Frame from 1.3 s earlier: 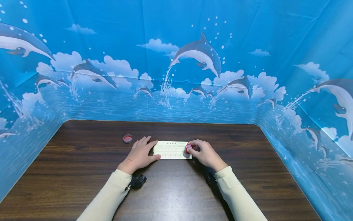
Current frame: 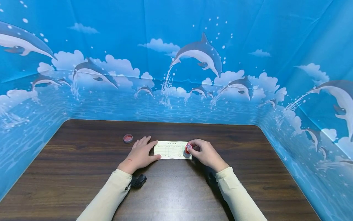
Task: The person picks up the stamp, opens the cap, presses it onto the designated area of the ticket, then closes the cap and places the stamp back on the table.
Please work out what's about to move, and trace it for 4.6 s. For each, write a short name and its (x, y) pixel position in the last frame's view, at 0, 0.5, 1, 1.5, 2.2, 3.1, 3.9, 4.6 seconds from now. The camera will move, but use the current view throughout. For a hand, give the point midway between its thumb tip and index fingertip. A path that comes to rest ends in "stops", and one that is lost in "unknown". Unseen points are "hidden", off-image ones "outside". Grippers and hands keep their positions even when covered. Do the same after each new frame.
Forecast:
red and grey stamp: (188, 150) (187, 151) (188, 150) (190, 146) (194, 144) (190, 141) (191, 139) (191, 137)
right hand: (183, 148) (183, 148) (182, 151) (185, 143) (191, 142) (189, 142) (191, 140) (190, 138)

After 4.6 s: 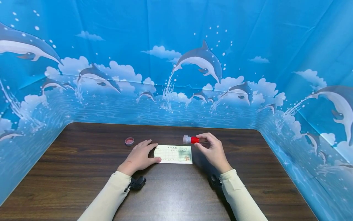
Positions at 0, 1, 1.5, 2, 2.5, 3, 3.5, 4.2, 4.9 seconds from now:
red and grey stamp: (191, 140) (191, 143) (190, 144) (189, 143) (187, 144) (185, 144) (182, 147) stops
round grey stamp cap with red inside: (130, 141) (130, 143) (136, 141) (149, 141) (159, 143) (165, 146) (168, 147) (171, 147) (172, 147)
left hand: (154, 151) (126, 142) (133, 141) (146, 141) (157, 144) (163, 148) (166, 148) (168, 148) (169, 148)
right hand: (191, 142) (191, 144) (189, 145) (190, 144) (188, 145) (185, 146) (183, 148) stops

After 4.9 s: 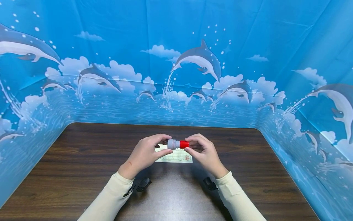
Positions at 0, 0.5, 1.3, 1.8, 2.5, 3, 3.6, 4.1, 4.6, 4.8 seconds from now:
red and grey stamp: (180, 144) (180, 145) (183, 145) (192, 141) (199, 143) (202, 144) (206, 144) stops
round grey stamp cap with red inside: (170, 144) (172, 145) (174, 145) (186, 142) (194, 145) (199, 147) (204, 147) stops
left hand: (168, 145) (169, 147) (168, 146) (159, 147) (156, 150) (155, 152) unknown
right hand: (180, 146) (180, 147) (183, 145) (191, 141) (197, 141) (200, 140) (203, 140) stops

